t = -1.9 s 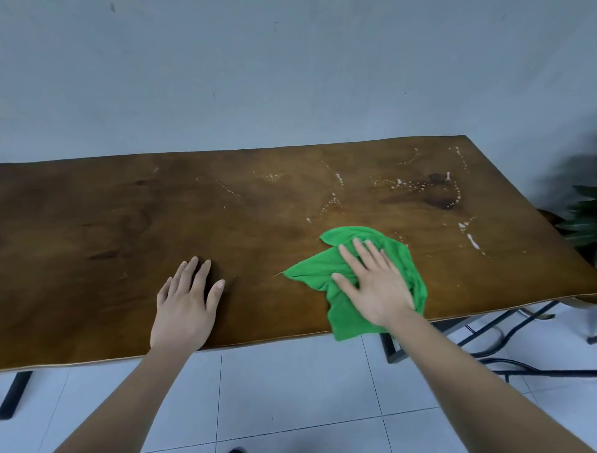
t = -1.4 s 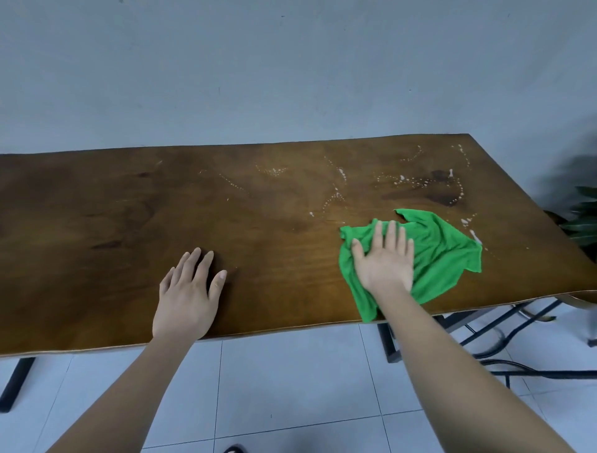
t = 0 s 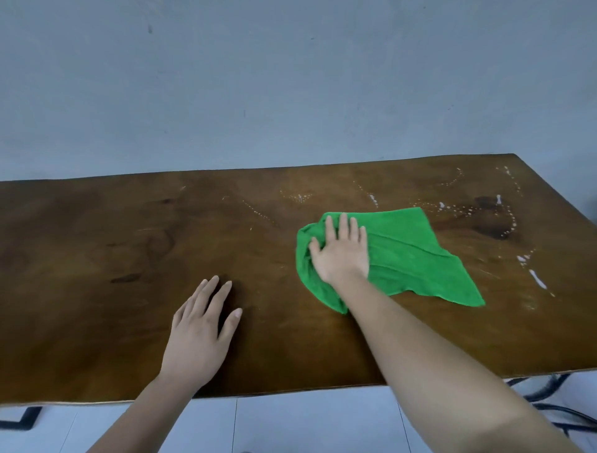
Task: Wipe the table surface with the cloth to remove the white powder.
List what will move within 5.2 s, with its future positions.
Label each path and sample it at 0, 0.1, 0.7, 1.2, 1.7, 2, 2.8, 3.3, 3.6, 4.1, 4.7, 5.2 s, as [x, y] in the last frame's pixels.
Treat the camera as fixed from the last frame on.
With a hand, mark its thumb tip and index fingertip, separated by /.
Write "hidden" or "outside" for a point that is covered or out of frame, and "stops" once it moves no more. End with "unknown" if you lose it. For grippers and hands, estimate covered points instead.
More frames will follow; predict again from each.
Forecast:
green cleaning cloth: [382, 254] [340, 259] [357, 250] [369, 218] [285, 267] [353, 211] [215, 223] [216, 209] [180, 261] [301, 303] [342, 321] [391, 337]
left hand: [239, 305]/[227, 280] [224, 295]/[217, 272] [211, 274]/[202, 254] [210, 275]/[200, 253] [200, 275]/[198, 254] [214, 275]/[199, 252] [204, 272]/[189, 248] [191, 269]/[175, 247] [151, 271]/[140, 254] [225, 281]/[218, 262] [254, 320]/[243, 294] [261, 323]/[246, 294]
right hand: [313, 233]/[334, 213] [269, 247]/[289, 223] [333, 239]/[334, 217] [307, 202]/[325, 186] [256, 292]/[242, 267] [331, 195]/[342, 183] [189, 222]/[190, 205] [163, 223]/[167, 202] [150, 307]/[136, 283] [278, 296]/[276, 263] [283, 339]/[289, 296] [374, 332]/[365, 297]

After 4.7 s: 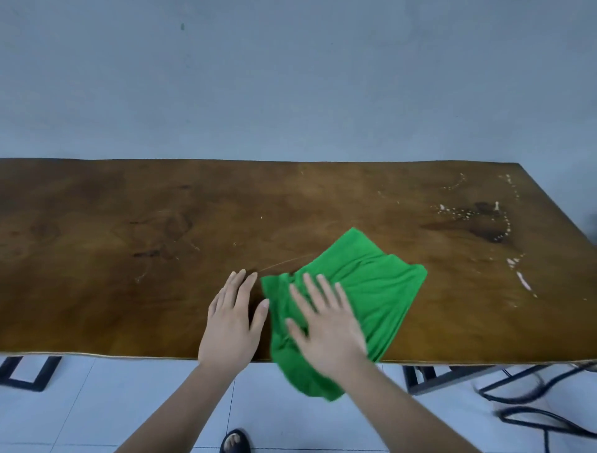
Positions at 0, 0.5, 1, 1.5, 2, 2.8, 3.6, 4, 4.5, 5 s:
green cleaning cloth: [340, 304] [383, 321] [389, 323] [347, 318] [170, 178] [196, 249] [265, 263] [265, 269] [308, 299] [476, 289]
left hand: [262, 297]/[253, 275] [268, 300]/[256, 275] [340, 310]/[324, 292] [270, 284]/[264, 283] [51, 176]/[36, 178] [136, 244]/[138, 229] [161, 242]/[163, 226] [180, 241]/[183, 225] [269, 256]/[268, 232] [375, 279]/[350, 251]
right hand: [287, 315]/[294, 279] [368, 315]/[363, 285] [414, 275]/[409, 258] [372, 244]/[373, 240] [276, 150]/[278, 145] [182, 235]/[193, 213] [254, 254]/[271, 228] [229, 257]/[256, 233] [304, 290]/[318, 259] [472, 277]/[471, 250]

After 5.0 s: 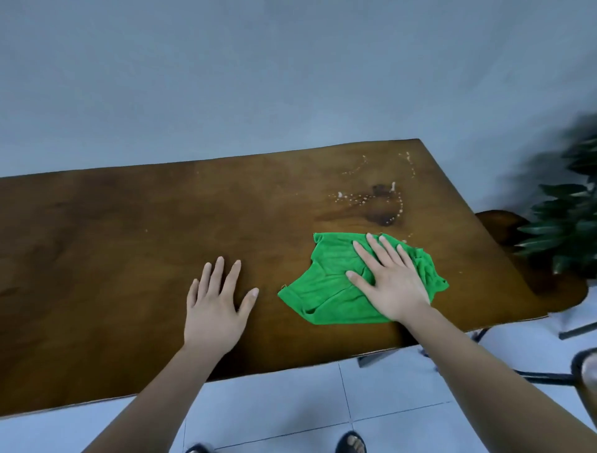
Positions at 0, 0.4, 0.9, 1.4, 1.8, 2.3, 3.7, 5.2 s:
green cleaning cloth: [359, 279] [405, 270] [337, 318] [454, 248] [323, 269] [399, 213] [390, 173] [299, 204]
left hand: [254, 286]/[235, 258] [258, 286]/[239, 258] [259, 286]/[240, 258] [259, 286]/[239, 260] [259, 286]/[240, 260] [260, 285]/[239, 259] [261, 281]/[243, 255] [241, 196]/[234, 185]
right hand: [351, 269]/[357, 238] [387, 256]/[401, 235] [335, 315]/[329, 278] [437, 231]/[451, 218] [282, 268]/[286, 237] [388, 200]/[395, 183] [376, 164]/[389, 153] [278, 195]/[277, 177]

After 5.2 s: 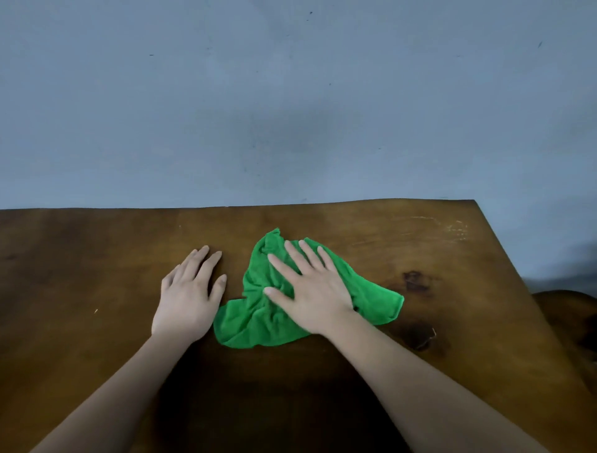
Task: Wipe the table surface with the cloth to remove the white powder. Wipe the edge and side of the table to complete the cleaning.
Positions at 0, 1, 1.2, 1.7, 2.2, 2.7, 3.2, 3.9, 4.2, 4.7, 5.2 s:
green cleaning cloth: [297, 295] [291, 258] [298, 265] [451, 235] [453, 275] [464, 292] [447, 232] [577, 422] outside outside outside
left hand: [221, 274]/[217, 252] [222, 273]/[218, 252] [222, 274]/[218, 251] [223, 273]/[218, 250] [224, 274]/[217, 251] [281, 303]/[275, 275] [383, 369]/[361, 329] [586, 423]/[552, 356] outside outside outside
right hand: [267, 285]/[272, 250] [251, 250]/[267, 224] [276, 267]/[277, 236] [444, 221]/[462, 208] [444, 265]/[460, 248] [458, 275]/[466, 251] [473, 220]/[473, 204] [595, 440]/[573, 384] outside outside outside

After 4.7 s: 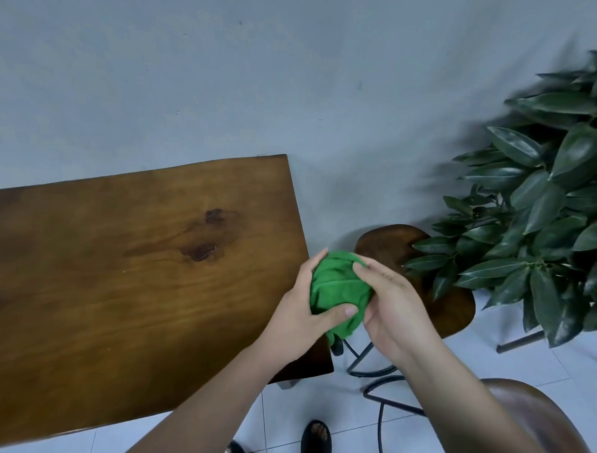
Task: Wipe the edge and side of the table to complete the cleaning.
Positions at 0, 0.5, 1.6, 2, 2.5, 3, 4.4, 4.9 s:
green cleaning cloth: [340, 290] [329, 283] [321, 206] [297, 171] [298, 192] [326, 296] [326, 375] [322, 307]
left hand: [356, 308]/[328, 252] [322, 259]/[330, 253] [297, 215]/[303, 201] [273, 214]/[263, 197] [273, 214]/[264, 197] [272, 215]/[263, 200] [272, 297]/[274, 269] [250, 327]/[255, 299]
right hand: [354, 268]/[338, 259] [318, 307]/[325, 255] [319, 202]/[320, 191] [296, 173]/[295, 157] [298, 187]/[295, 181] [326, 305]/[318, 293] [330, 382]/[329, 360] [322, 309]/[318, 297]

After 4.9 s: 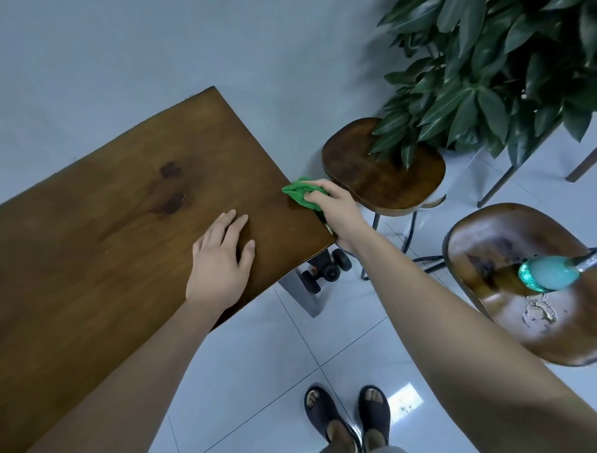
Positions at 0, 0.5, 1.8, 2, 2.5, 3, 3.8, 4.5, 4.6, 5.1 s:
green cleaning cloth: [305, 195] [335, 260] [289, 283] [333, 255] [225, 328] [65, 448] [117, 410] outside outside outside
left hand: [248, 239]/[242, 216] [250, 238]/[243, 216] [161, 325]/[180, 293] [159, 324]/[180, 294] [163, 322]/[179, 295] [165, 322]/[180, 294] outside outside stops
right hand: [306, 196]/[298, 188] [333, 254]/[336, 247] [285, 289]/[289, 282] [331, 259]/[334, 252] [221, 339]/[221, 335] outside [118, 413]/[115, 406] outside outside outside

